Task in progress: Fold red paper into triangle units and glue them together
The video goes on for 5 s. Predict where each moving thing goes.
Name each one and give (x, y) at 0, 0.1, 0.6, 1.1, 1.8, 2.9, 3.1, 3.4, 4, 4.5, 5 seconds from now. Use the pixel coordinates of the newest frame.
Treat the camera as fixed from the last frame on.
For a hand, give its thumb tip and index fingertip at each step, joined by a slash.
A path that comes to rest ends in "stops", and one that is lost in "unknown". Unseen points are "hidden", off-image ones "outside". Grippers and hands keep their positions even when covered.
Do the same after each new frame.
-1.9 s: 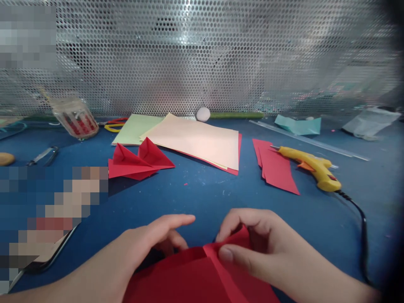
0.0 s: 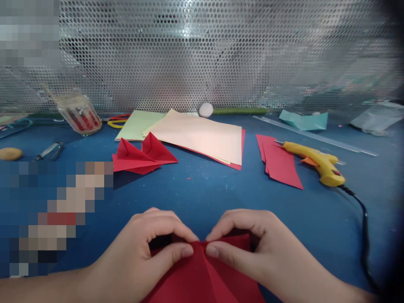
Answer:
red paper sheet folded into a triangle: (193, 276) (192, 276) (188, 268) (189, 270) (186, 268) (184, 266) (183, 266) (182, 266) (179, 232) stops
red rectangular paper strip: (234, 274) (233, 273) (233, 260) (236, 265) (235, 258) (242, 259) (245, 259) (230, 242) (234, 241) stops
left hand: (185, 241)/(202, 250) (185, 241)/(201, 249) (180, 223)/(192, 217) (190, 232)/(175, 252) (197, 245)/(174, 249) (189, 227)/(176, 236) (186, 226)/(174, 237) (182, 215)/(171, 234) (197, 281)/(203, 240) (200, 298)/(206, 233) (200, 301)/(202, 229)
right hand: (202, 246)/(201, 251) (202, 245)/(202, 251) (210, 224)/(217, 242) (213, 227)/(216, 243) (214, 216)/(233, 247) (223, 215)/(254, 250) (228, 218)/(252, 250) (218, 223)/(211, 237) (223, 204)/(214, 177) (229, 210)/(212, 211) (239, 214)/(208, 209)

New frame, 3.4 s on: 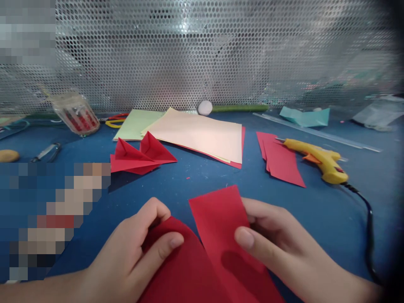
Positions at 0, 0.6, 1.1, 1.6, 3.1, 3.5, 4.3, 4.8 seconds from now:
red paper sheet folded into a triangle: (181, 269) (179, 233) (178, 233) (178, 234) (177, 233) (177, 232) (178, 213) (178, 212)
red rectangular paper strip: (230, 244) (235, 242) (234, 244) (234, 245) (237, 245) (237, 241) (232, 232) (234, 232)
left hand: (181, 217)/(170, 235) (197, 284)/(203, 241) (200, 300)/(206, 234) outside/(201, 230) (166, 289)/(215, 249) outside/(216, 241) (177, 253)/(208, 237) (188, 281)/(216, 245)
right hand: (217, 225)/(211, 239) (223, 204)/(214, 176) (230, 210)/(212, 211) (239, 213)/(208, 209) (240, 218)/(208, 209) (226, 222)/(209, 208) (229, 215)/(210, 215) (226, 218)/(209, 213)

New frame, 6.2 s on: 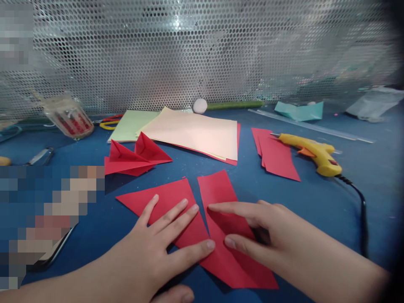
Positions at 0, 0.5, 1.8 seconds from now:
left hand: (183, 291)/(213, 248) (182, 285)/(215, 250) (190, 297)/(216, 262)
right hand: (230, 231)/(204, 207) (230, 230)/(205, 212) (243, 269)/(207, 211)

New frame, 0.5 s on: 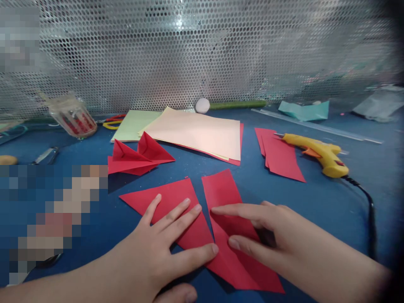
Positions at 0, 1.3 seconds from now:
left hand: (185, 284)/(218, 250) (192, 297)/(219, 262)
right hand: (233, 231)/(207, 212) (246, 270)/(209, 211)

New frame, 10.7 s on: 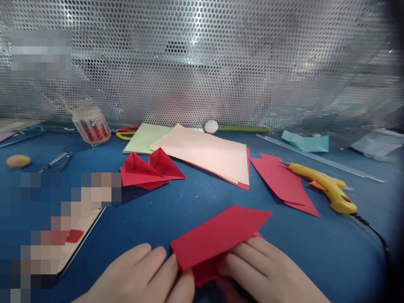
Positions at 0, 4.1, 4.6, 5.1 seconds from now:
red paper sheet folded into a triangle: (218, 238) (210, 226) (212, 232) (227, 244)
right hand: (225, 258)/(216, 278) (213, 274)/(209, 278) (241, 237)/(238, 243) (241, 205)/(235, 207)

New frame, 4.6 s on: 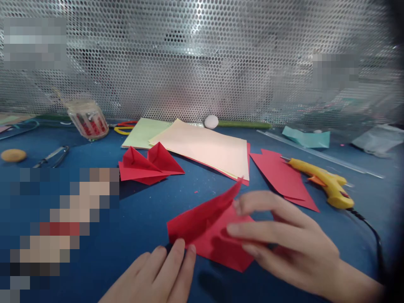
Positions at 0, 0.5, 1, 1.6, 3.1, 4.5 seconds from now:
red paper sheet folded into a triangle: (211, 227) (226, 239) (222, 252) (207, 260) (204, 270) (211, 263)
right hand: (241, 232)/(237, 237) (241, 200)/(234, 202) (231, 232)/(219, 194) (231, 238)/(209, 247) (230, 278)/(206, 264) (224, 231)/(212, 235)

